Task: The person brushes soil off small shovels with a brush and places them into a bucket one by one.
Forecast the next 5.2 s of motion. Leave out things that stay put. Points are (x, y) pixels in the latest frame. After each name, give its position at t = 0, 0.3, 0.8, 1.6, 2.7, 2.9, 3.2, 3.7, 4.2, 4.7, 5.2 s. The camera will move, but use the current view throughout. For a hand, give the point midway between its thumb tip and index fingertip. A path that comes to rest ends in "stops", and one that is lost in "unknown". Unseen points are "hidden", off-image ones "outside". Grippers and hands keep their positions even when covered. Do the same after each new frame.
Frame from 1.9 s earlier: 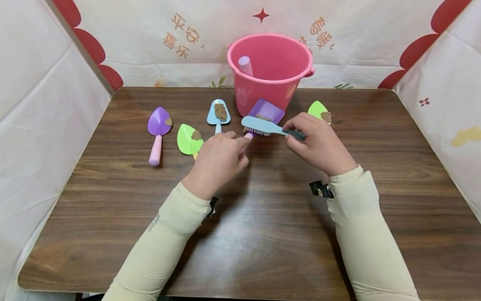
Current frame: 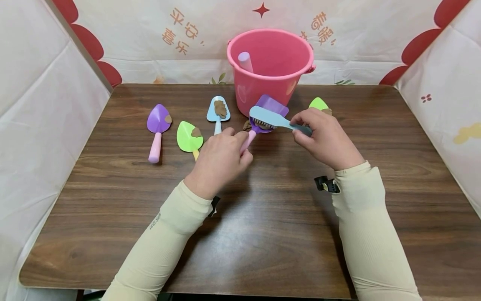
light blue brush: (277, 120) (274, 121) (271, 127) (274, 123) (276, 125) (274, 121) (270, 132) (282, 121) (270, 133) (278, 123) (279, 119)
purple square shovel with pink handle: (255, 130) (254, 130) (252, 134) (253, 136) (254, 137) (251, 136) (249, 138) (254, 139) stops
right hand: (301, 129) (301, 130) (295, 137) (298, 134) (298, 134) (297, 133) (294, 139) (303, 131) (295, 140) (302, 132) (305, 129)

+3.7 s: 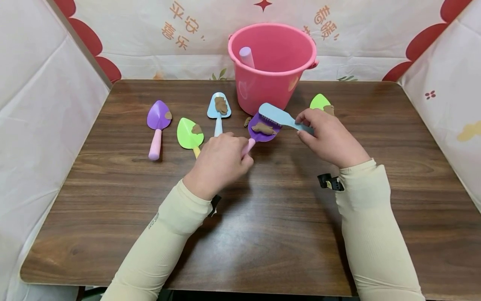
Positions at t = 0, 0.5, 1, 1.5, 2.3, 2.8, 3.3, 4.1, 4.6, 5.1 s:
light blue brush: (283, 118) (272, 130) (279, 120) (281, 116) (293, 108) (296, 107) (295, 107) (297, 105) (283, 111) (275, 123)
purple square shovel with pink handle: (256, 136) (252, 137) (256, 137) (255, 136) (257, 136) (252, 132) (250, 127) (251, 120) (251, 122) (257, 127)
right hand: (305, 129) (297, 138) (304, 130) (307, 127) (317, 120) (319, 119) (319, 119) (319, 117) (307, 122) (297, 129)

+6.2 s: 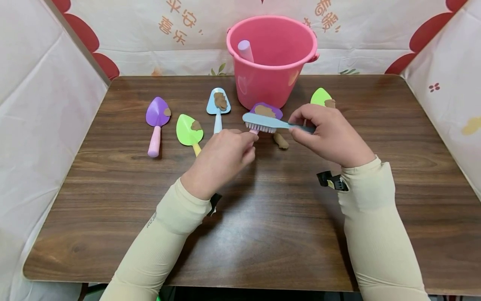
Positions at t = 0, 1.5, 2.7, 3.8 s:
light blue brush: (274, 123) (277, 119) (318, 92) hidden
left hand: (254, 149) (256, 152) (262, 132) unknown
right hand: (301, 127) (303, 125) (343, 104) unknown

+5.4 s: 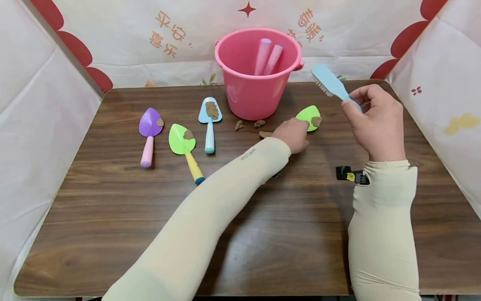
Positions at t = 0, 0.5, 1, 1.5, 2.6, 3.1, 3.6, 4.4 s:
light blue brush: (334, 85) (318, 91) (301, 98) (303, 98) (269, 131) stops
green shovel with wooden handle: (306, 121) (272, 136) (245, 130) (247, 129) (243, 134) stops
left hand: (312, 138) (269, 147) (246, 148) stops
right hand: (356, 99) (342, 103) (325, 109) (326, 109) (291, 136) stops

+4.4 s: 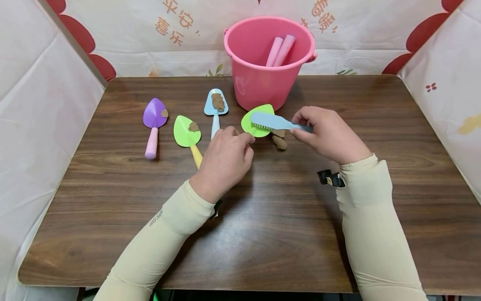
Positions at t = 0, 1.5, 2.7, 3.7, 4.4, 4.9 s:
light blue brush: (278, 123) (292, 108) (295, 105) (281, 107) (281, 110) (267, 124)
green shovel with wooden handle: (252, 128) (254, 130) (252, 125) (251, 127) (257, 126) (262, 126)
right hand: (300, 131) (313, 119) (316, 115) (303, 117) (303, 121) (291, 131)

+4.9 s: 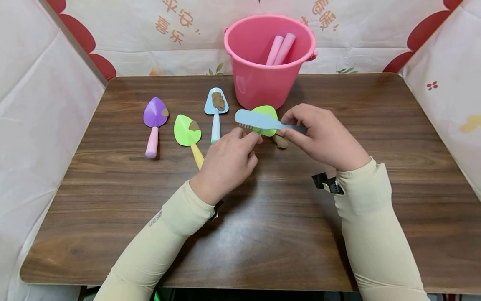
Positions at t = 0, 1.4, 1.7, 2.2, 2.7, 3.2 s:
light blue brush: (267, 123) (289, 110) (309, 99) (349, 85) (354, 85) hidden
green shovel with wooden handle: (262, 125) (263, 128) (269, 130) (326, 124) (340, 121) hidden
left hand: (261, 147) (263, 149) (269, 150) (328, 139) (349, 137) unknown
right hand: (292, 130) (311, 121) (333, 111) (375, 101) (379, 102) unknown

